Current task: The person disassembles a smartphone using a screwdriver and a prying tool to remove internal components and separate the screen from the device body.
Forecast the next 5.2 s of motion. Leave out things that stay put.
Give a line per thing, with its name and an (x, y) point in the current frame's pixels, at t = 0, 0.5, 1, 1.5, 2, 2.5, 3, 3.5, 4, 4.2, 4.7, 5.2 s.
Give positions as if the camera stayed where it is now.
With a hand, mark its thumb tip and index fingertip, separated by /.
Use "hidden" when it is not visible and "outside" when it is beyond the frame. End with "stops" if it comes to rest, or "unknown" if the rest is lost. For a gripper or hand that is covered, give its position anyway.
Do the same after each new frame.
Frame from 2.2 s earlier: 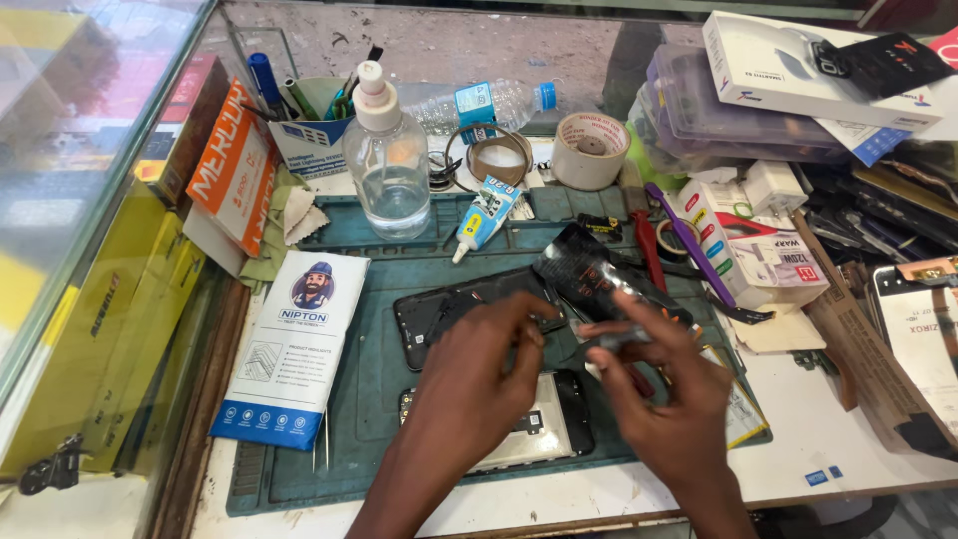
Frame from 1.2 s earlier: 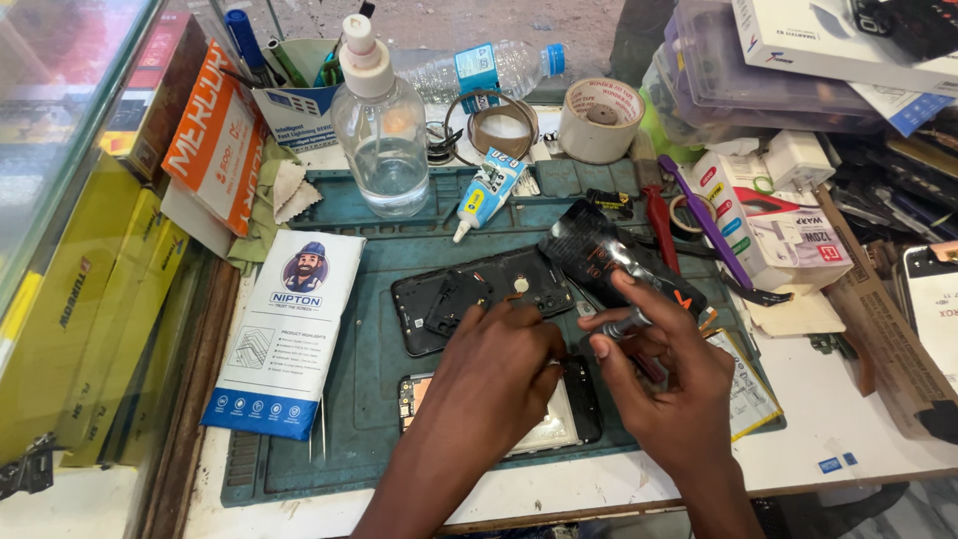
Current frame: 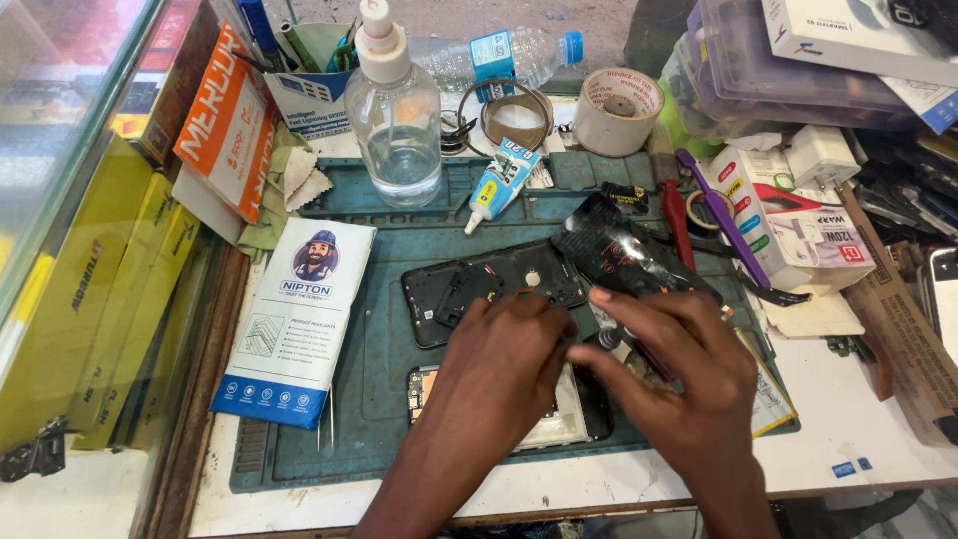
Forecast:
grey precision screwdriver: (609, 335) (602, 343) (619, 330) (633, 319) (673, 314) (647, 323) (628, 338) (617, 342) (624, 347) stops
left hand: (562, 352)/(566, 341) (620, 374)/(582, 306) (574, 304)/(556, 306) (553, 320)/(560, 297) (522, 321)/(534, 325) (495, 291)/(490, 247) (596, 412)/(578, 361) (642, 367)/(599, 318) (565, 283)/(578, 348) (546, 274)/(603, 283) (515, 251)/(593, 343) (532, 249)/(573, 329)
right hand: (587, 355)/(606, 285) (652, 363)/(582, 293) (589, 352)/(607, 276) (619, 340)/(641, 262) (676, 319)/(732, 244) (639, 328)/(670, 260) (618, 351)/(627, 297) (680, 355)/(622, 295) (684, 356)/(627, 298) (678, 357)/(628, 299) (685, 358)/(632, 299) (688, 348)/(635, 290)

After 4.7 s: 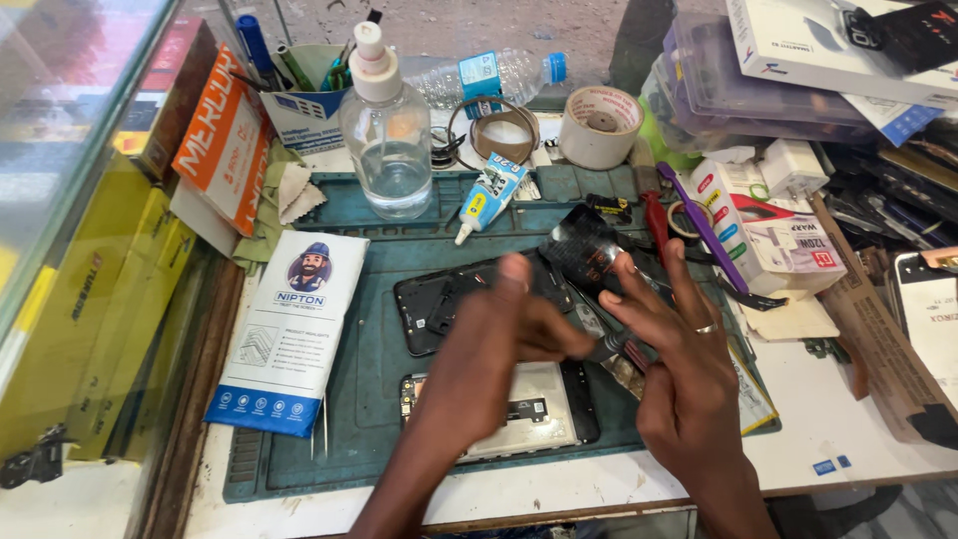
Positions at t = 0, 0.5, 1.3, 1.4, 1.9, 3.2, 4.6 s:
grey precision screwdriver: (609, 343) (611, 341) (634, 345) (641, 344) (673, 343) (628, 361) (603, 364)
left hand: (502, 255)/(579, 343) (518, 253)/(561, 331) (545, 277)/(546, 318) (566, 324)/(570, 318) (586, 378)/(581, 360) (522, 320)/(499, 257) (529, 325)/(504, 258)
right hand: (666, 356)/(614, 300) (668, 346)/(616, 291) (633, 344)/(656, 295) (639, 341)/(665, 292) (679, 342)/(731, 289) (618, 354)/(647, 305) (594, 376)/(595, 335)

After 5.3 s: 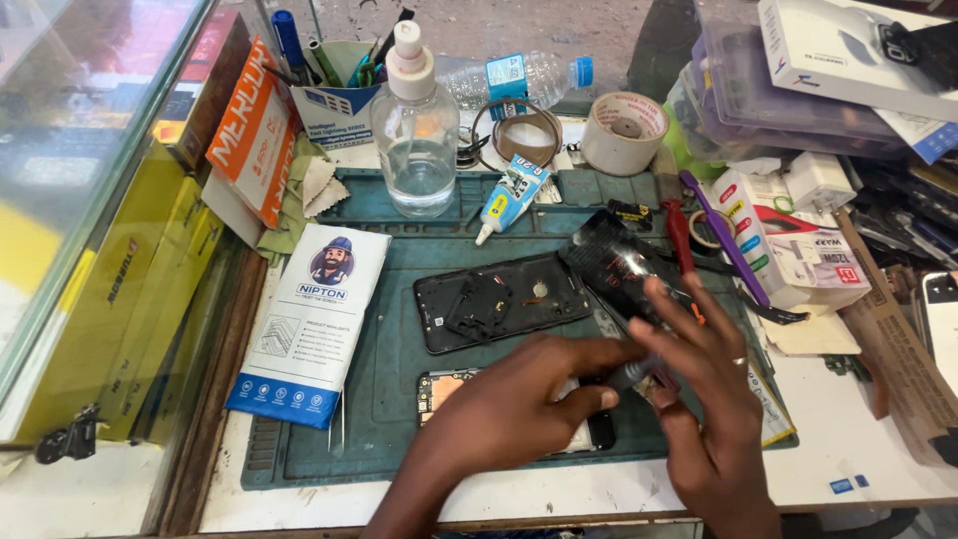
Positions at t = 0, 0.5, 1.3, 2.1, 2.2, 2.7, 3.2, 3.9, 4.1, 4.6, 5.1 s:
grey precision screwdriver: (632, 373) (633, 385) (624, 380) (615, 391) (638, 378) (643, 382) (638, 385) (656, 375) (665, 372) (699, 366) (680, 379)
left hand: (619, 406)/(647, 354) (643, 417)/(646, 380) (641, 407)/(615, 371) (638, 422)/(568, 381) (658, 438)/(579, 371) (635, 361)/(634, 303) (610, 342)/(624, 288) (590, 312)/(587, 303) (590, 338)/(577, 320) (540, 331)/(545, 327) (483, 309)/(484, 279)
right hand: (662, 386)/(639, 324) (682, 406)/(634, 343) (677, 411)/(627, 340) (663, 415)/(612, 359) (663, 397)/(642, 338) (688, 415)/(650, 348) (656, 394)/(644, 343) (636, 389)/(674, 321) (665, 386)/(706, 324) (703, 374)/(771, 320) (674, 387)/(725, 326)

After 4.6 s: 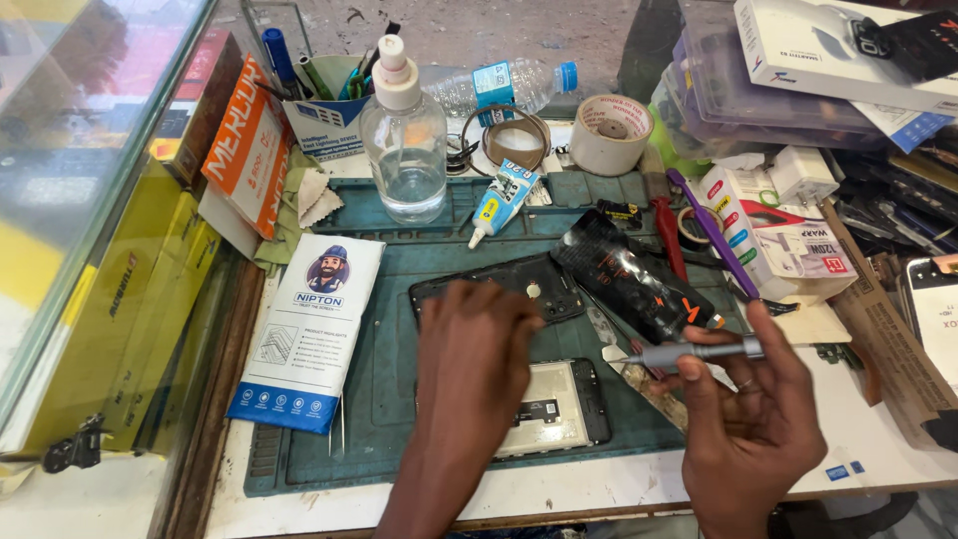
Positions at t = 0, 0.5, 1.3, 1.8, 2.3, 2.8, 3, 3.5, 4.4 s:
grey precision screwdriver: (686, 353) (669, 367) (640, 368) (624, 361) (628, 356) (633, 355) (636, 356) (656, 356) (668, 365)
left hand: (530, 325)/(534, 321) (473, 305)/(473, 276) (501, 296)/(476, 269) (505, 296)/(477, 268) (512, 303)/(483, 271) (515, 305)/(484, 273) (516, 308)/(485, 277) (541, 341)/(521, 282) (562, 353)/(557, 310)
right hand: (690, 361)/(754, 305) (663, 375)/(711, 313) (636, 372)/(658, 321) (620, 376)/(622, 319) (626, 371)/(642, 309) (686, 376)/(657, 301) (631, 371)/(652, 307) (648, 365)/(705, 308) (661, 375)/(719, 328)

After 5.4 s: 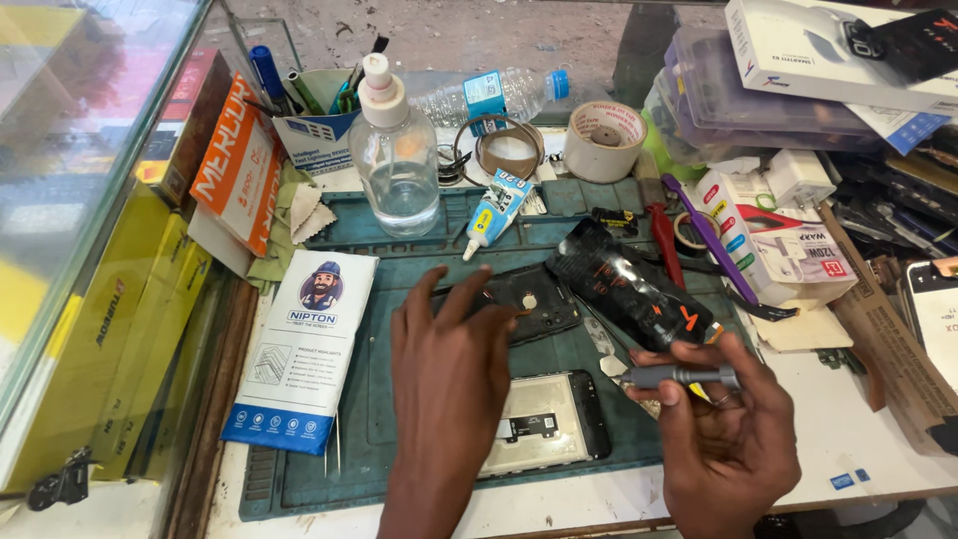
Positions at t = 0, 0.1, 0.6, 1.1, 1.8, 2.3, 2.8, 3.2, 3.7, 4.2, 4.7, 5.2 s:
grey precision screwdriver: (675, 376) (675, 381) (650, 413) (625, 410) (619, 412) (610, 415) (616, 419) (624, 407) (629, 416) (635, 411) (641, 405) (634, 414)
left hand: (503, 325)/(508, 313) (493, 317)/(501, 278) (547, 377)/(520, 264) (548, 394)/(524, 256) (546, 396)/(526, 269) (543, 364)/(541, 282) (620, 448)/(614, 411) (629, 439)/(594, 400) (645, 454)/(633, 380) (612, 453)/(600, 430) (622, 431)/(563, 445) (519, 383)/(570, 406)
right hand: (673, 383)/(728, 330) (674, 387)/(726, 334) (639, 426)/(683, 361) (597, 418)/(628, 365) (611, 432)/(604, 367) (589, 443)/(599, 356) (678, 446)/(600, 365) (683, 433)/(609, 359) (677, 431)/(615, 354) (683, 476)/(593, 379) (703, 433)/(622, 337) (704, 443)/(622, 354)

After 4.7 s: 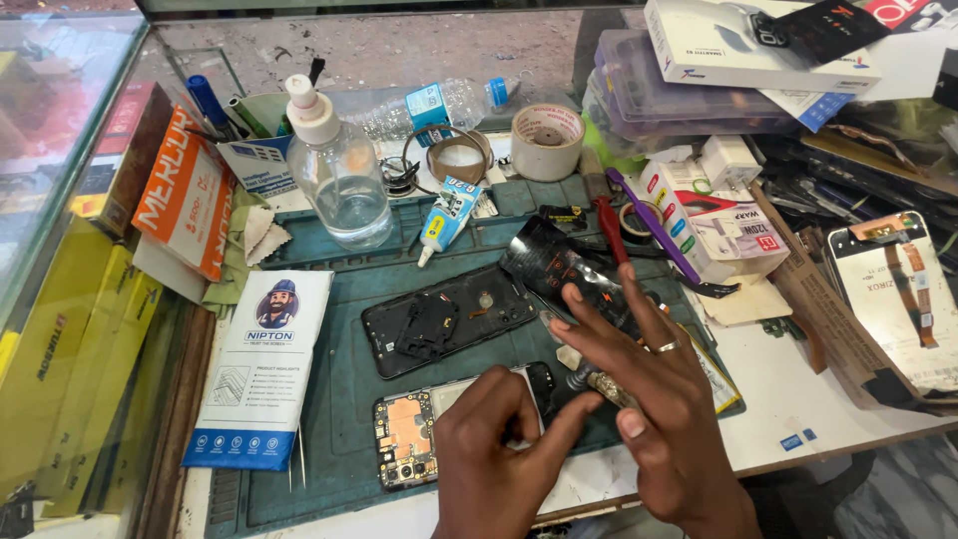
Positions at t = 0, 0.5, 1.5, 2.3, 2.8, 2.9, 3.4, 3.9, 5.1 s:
grey precision screwdriver: (576, 380) (572, 390) (567, 392) (630, 382) (633, 393) (635, 394) (635, 408) (586, 433) (597, 410)
left hand: (578, 412)/(525, 432) (469, 373)/(523, 392) (379, 396)/(474, 464) (524, 418)/(517, 410) (443, 349)/(445, 339) (428, 336)/(435, 318) (400, 331)/(399, 303) (419, 337)/(402, 306) (424, 342)/(405, 308)
right hand: (627, 398)/(560, 319) (631, 409)/(562, 336) (608, 404)/(551, 332) (623, 388)/(666, 314) (621, 392)/(644, 325) (617, 400)/(640, 335) (612, 416)/(636, 355) (575, 449)/(555, 389) (621, 428)/(581, 355)

